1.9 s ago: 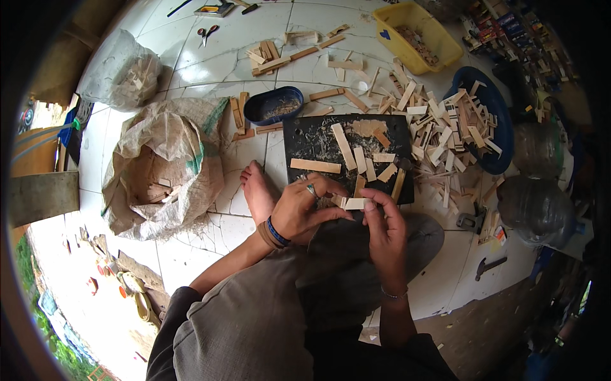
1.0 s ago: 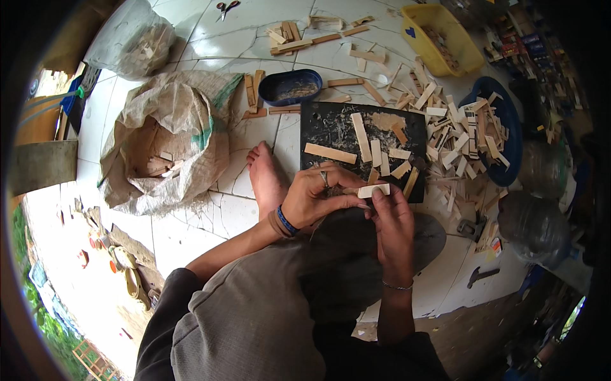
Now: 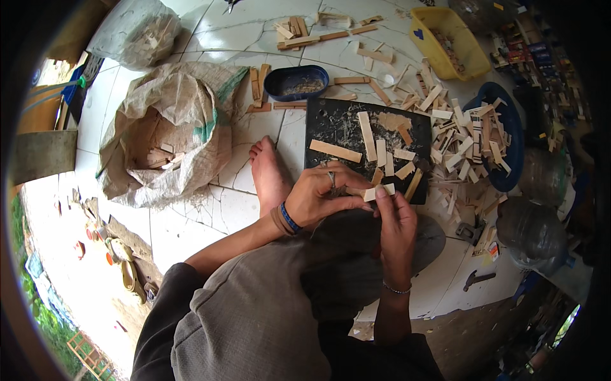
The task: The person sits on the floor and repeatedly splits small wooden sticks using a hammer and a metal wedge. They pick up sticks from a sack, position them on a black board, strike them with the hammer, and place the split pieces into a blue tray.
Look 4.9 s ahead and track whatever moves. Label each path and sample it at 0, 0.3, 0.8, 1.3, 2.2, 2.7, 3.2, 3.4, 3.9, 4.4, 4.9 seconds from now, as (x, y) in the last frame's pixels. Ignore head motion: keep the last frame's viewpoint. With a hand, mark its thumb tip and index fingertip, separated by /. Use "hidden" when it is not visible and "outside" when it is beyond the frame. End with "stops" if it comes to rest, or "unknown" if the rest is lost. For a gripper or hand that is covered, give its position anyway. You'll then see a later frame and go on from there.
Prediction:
left hand: (360, 209)/(363, 186) (346, 171)/(349, 151) (326, 122)/(340, 109) (329, 126)/(334, 105) (352, 176)/(359, 165) (356, 191)/(359, 183) (352, 189)/(358, 183) (351, 189)/(359, 183) (344, 198)/(366, 191) (345, 198)/(358, 191) (353, 191)/(356, 175)
right hand: (382, 188)/(372, 195) (382, 188)/(373, 195) (379, 189)/(368, 200) (377, 189)/(367, 197) (379, 190)/(370, 196) (375, 188)/(366, 194) (372, 186)/(364, 191) (370, 186)/(363, 191) (368, 186)/(362, 189) (370, 188)/(366, 186) (397, 220)/(407, 218)

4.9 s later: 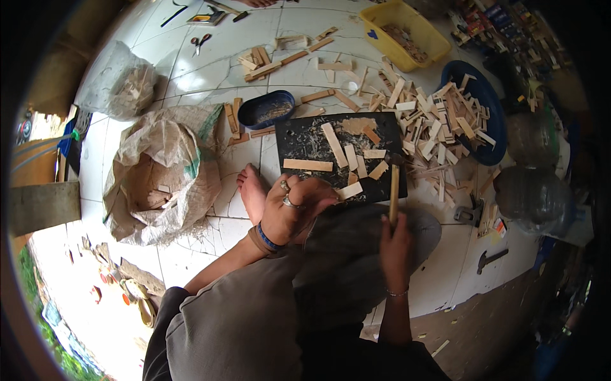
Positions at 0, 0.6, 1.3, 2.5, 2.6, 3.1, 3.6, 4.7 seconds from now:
wooden-handled ball-peen hammer: (394, 187) (376, 215) (397, 224) (374, 146) (375, 145) (376, 146) (379, 146) (358, 139)
left hand: (329, 198)/(323, 183) (333, 199)/(316, 184) (332, 198)/(313, 182) (338, 212)/(334, 178) (340, 212)/(340, 180) (340, 206)/(340, 188) (339, 209)/(339, 190) (332, 207)/(336, 197)
right hand: (385, 218)/(395, 215) (400, 255)/(397, 223) (410, 259)/(408, 228) (358, 181)/(356, 190) (359, 180)/(357, 189) (360, 179)/(357, 193) (360, 183)/(355, 192) (342, 178)/(343, 184)

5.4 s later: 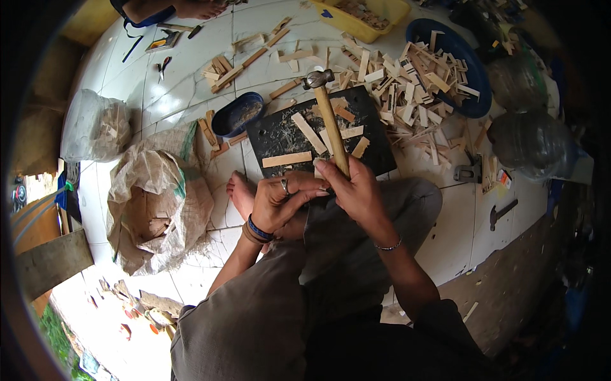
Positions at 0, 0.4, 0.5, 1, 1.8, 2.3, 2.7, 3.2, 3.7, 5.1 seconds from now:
wooden-handled ball-peen hammer: (329, 122) (342, 128) (357, 142) (370, 206) (382, 206) (385, 197) (403, 195) (400, 208) (400, 198) (373, 139)
pale wooden slat assembly: (320, 173) (321, 171) (320, 172) (322, 172) (326, 179) (322, 175) (323, 175) (324, 174) (324, 174) (317, 202)
left hand: (317, 194)/(322, 186) (319, 198)/(324, 189) (320, 199)/(324, 190) (321, 200)/(324, 192) (324, 195)/(327, 167) (324, 194)/(316, 147) (323, 192)/(317, 147) (322, 194)/(313, 145) (323, 195)/(311, 146) (316, 188)/(325, 183)
right hand: (319, 163)/(324, 169) (345, 173)/(346, 171) (366, 186)/(367, 170) (397, 236)/(385, 213) (404, 237)/(396, 209) (406, 233)/(401, 205) (411, 231)/(411, 204) (403, 234)/(398, 208) (405, 235)/(409, 206) (343, 190)/(335, 171)

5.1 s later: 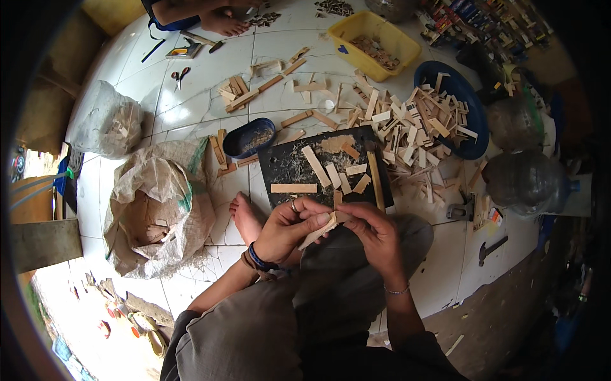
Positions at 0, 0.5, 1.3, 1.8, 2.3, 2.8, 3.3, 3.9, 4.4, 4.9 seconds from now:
pale wooden slat assembly: (320, 231) (318, 240) (318, 244) (322, 240) (316, 215) (314, 209) (321, 213) (323, 217) stops
short wooden slat: (338, 197) (338, 197) (338, 197) (338, 197) (338, 197) (337, 200) (331, 216) stops
left hand: (320, 218)/(328, 214) (322, 226)/(329, 225) (322, 227)/(332, 231) (324, 221)/(336, 223) (309, 232)/(314, 211) (305, 219)/(305, 198) (323, 224)/(316, 201) (328, 226)/(323, 210) (330, 230)/(325, 211) (282, 180)/(297, 169)
right hand: (344, 222)/(338, 204) (345, 232)/(337, 217) (344, 234)/(336, 221) (349, 221)/(342, 210) (341, 208)/(340, 204) (341, 210)/(347, 199) (341, 215)/(337, 210) (338, 213)/(336, 209) (338, 217)/(334, 214) (337, 218)/(334, 214)

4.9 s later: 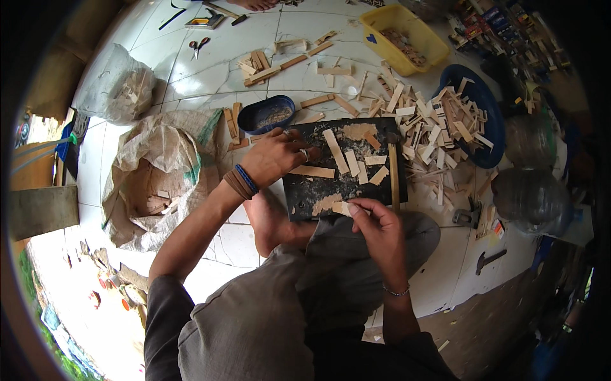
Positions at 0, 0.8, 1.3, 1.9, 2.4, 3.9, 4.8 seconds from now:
left hand: (297, 161)/(314, 152) (303, 137)/(310, 125) (301, 142)/(304, 129) (302, 157)/(317, 145) (312, 159)/(326, 149) (339, 207)/(342, 198) (334, 206)/(343, 198)

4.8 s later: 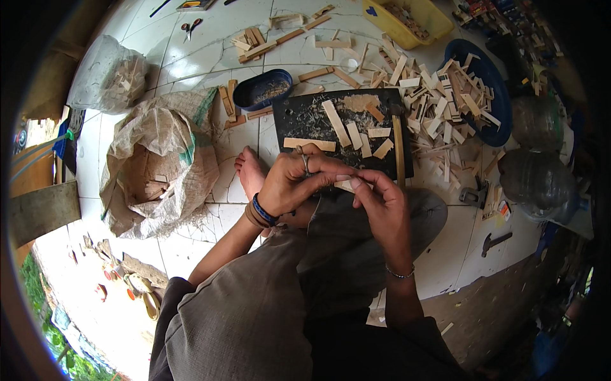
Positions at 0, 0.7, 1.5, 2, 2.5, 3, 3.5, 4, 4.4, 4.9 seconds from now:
wooden-handled ball-peen hammer: (398, 143) (398, 143) (411, 142) (395, 209) (380, 208) (371, 141) (366, 134) (377, 135) stops
pale wooden slat assembly: (340, 184) (343, 186) (348, 187) (347, 190) (344, 189) (350, 191) (343, 185) stops
short wooden slat: (347, 186) (350, 187) (361, 192) (360, 193) (351, 192) (362, 195) (358, 189) stops
left hand: (335, 181)/(345, 172) (332, 191)/(348, 178) (337, 187)/(335, 156) (339, 187)/(335, 157) (339, 188)/(334, 160) (341, 192)/(341, 162) (348, 202)/(350, 174) stops
right hand: (353, 180)/(351, 177) (357, 180)/(351, 175) (419, 186)/(425, 179) (416, 253)/(418, 225) (411, 247)/(414, 222) (375, 191)/(380, 185) (367, 185)/(369, 190) stops

